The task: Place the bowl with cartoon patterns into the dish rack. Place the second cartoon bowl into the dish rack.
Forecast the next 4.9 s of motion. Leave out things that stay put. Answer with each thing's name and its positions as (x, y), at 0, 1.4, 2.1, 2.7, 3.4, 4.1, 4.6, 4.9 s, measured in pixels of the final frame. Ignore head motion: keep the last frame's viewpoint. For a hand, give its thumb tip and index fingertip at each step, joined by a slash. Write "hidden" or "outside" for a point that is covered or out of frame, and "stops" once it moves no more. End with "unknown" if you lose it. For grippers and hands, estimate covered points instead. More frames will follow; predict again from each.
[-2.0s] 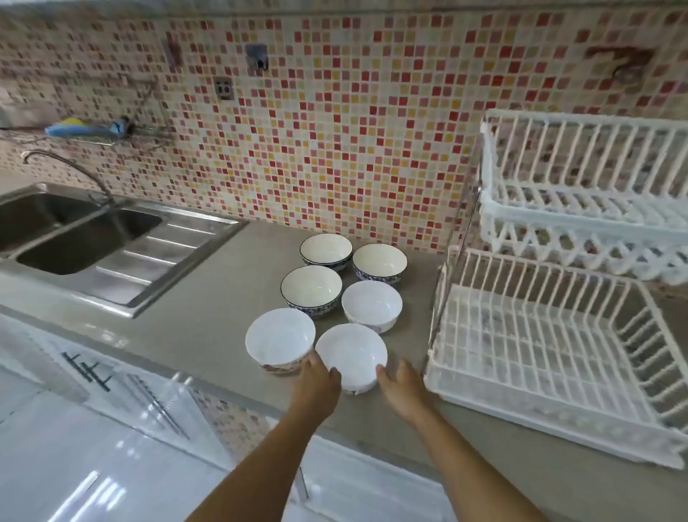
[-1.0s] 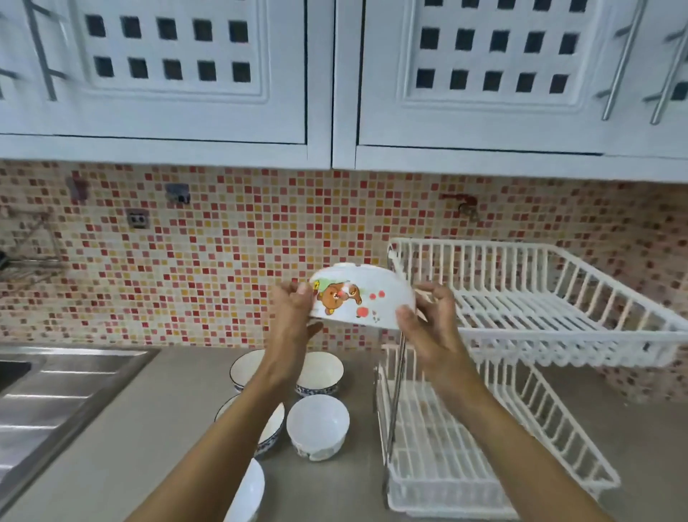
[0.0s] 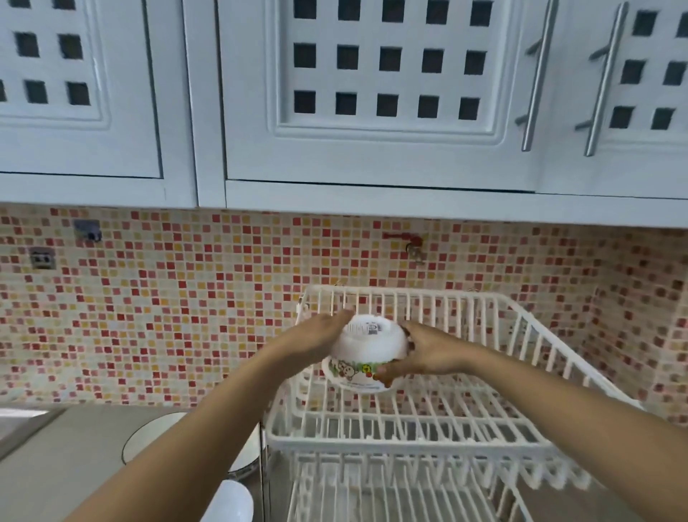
white bowl with brown bear cartoon: (365, 353) (353, 379) stops
white cartoon bowl with lettering: outside outside outside (242, 256) (368, 337) (362, 354) stops
left hand: (354, 306)/(348, 324) outside outside (179, 259)/(187, 259) (358, 289)/(342, 294) (336, 290)/(321, 285) (143, 376)/(151, 352) (102, 503)/(112, 487)
right hand: (375, 375)/(371, 341) outside/(120, 486) outside/(90, 510) (272, 256)/(324, 227) (378, 368)/(385, 303) (358, 330)/(381, 287) (168, 391)/(203, 333) (162, 491)/(205, 443)

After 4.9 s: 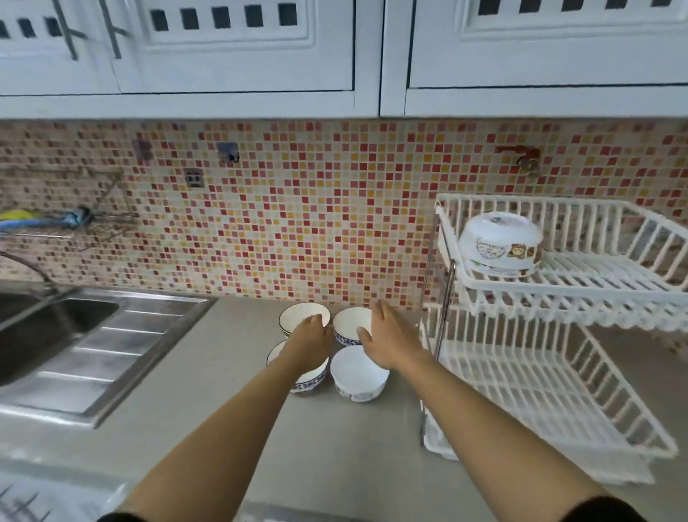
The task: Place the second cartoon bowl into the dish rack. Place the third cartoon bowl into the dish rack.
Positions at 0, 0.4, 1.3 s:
white cartoon bowl with green band: (359, 375) (359, 374) (357, 391)
left hand: (327, 330)/(321, 326) (325, 373)/(321, 376) (334, 373)/(330, 373)
right hand: (361, 327)/(378, 304) (377, 363)/(395, 354) (378, 359)/(382, 368)

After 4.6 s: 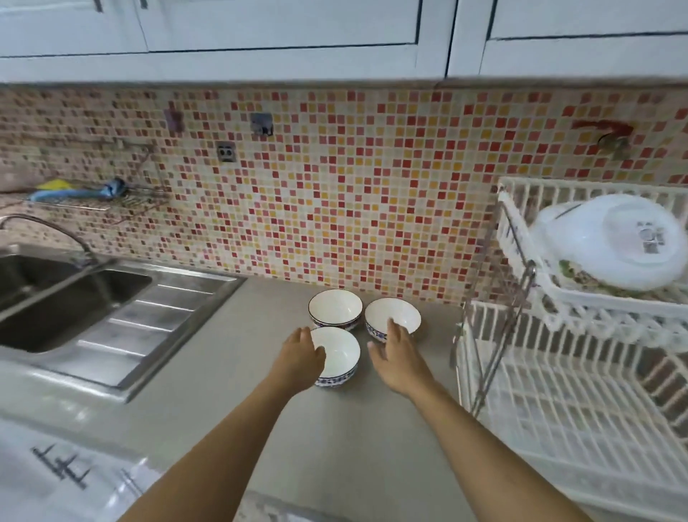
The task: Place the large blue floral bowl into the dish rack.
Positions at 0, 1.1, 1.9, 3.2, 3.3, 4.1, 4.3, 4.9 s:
large blue floral bowl: (333, 356) (331, 342) (563, 178) outside outside outside outside outside
left hand: (319, 345)/(304, 328) (293, 347)/(292, 329) (461, 139)/(475, 142) outside outside outside outside (554, 181)/(520, 159)
right hand: (370, 341)/(392, 318) (361, 343)/(363, 335) outside/(657, 145) outside outside outside outside (624, 163)/(616, 137)

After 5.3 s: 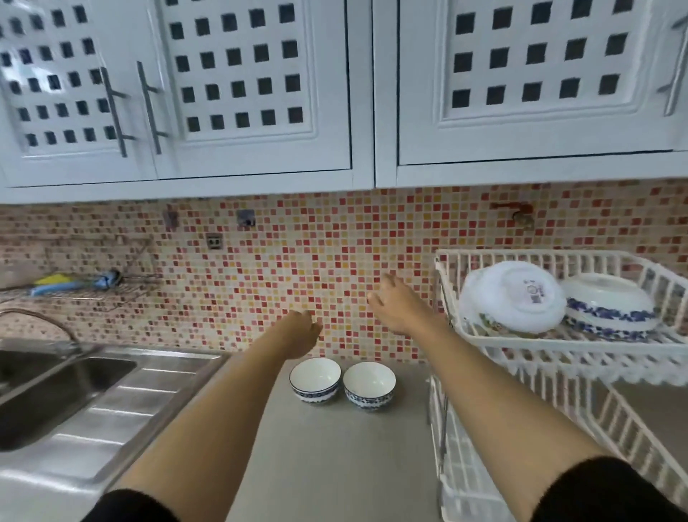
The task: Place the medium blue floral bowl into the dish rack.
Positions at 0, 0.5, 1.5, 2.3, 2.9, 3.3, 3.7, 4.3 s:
medium blue floral bowl: (369, 384) (369, 384) (368, 390) (333, 280) (590, 183) (656, 251) (627, 284) (622, 294)
left hand: (320, 321)/(306, 314) (322, 379)/(317, 386) (340, 392)/(336, 372) (290, 266)/(302, 264) (586, 166)/(525, 163) (656, 203)/(603, 219) (628, 239)/(575, 251) (627, 256)/(574, 250)
right hand: (370, 291)/(384, 270) (379, 369)/(395, 365) (391, 405)/(393, 399) (362, 274)/(367, 257) (643, 208)/(629, 149) (686, 285)/(674, 210) (657, 314)/(629, 245) (647, 322)/(621, 254)

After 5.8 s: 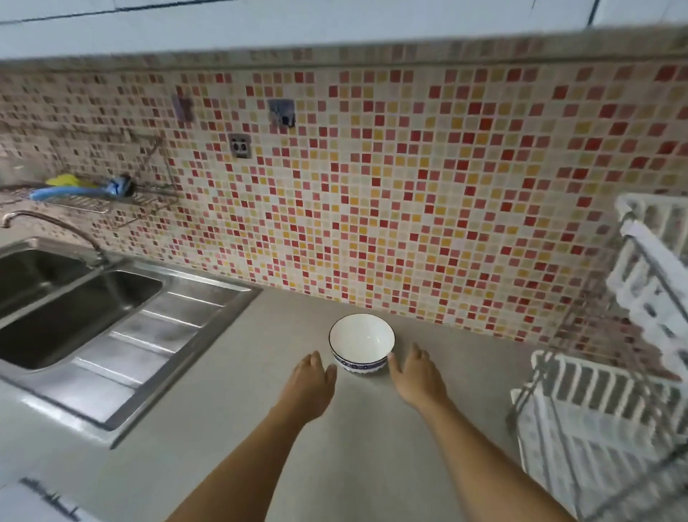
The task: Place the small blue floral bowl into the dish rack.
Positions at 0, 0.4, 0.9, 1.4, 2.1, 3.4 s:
small blue floral bowl: (361, 343) (362, 340) (359, 347) (376, 372) hidden outside
left hand: (331, 362)/(312, 349) (345, 348)/(328, 341) (326, 350)/(322, 322) (304, 332)/(317, 345) unknown
right hand: (392, 351)/(414, 344) (382, 347)/(392, 353) (385, 363)/(387, 340) (431, 365)/(433, 348) unknown

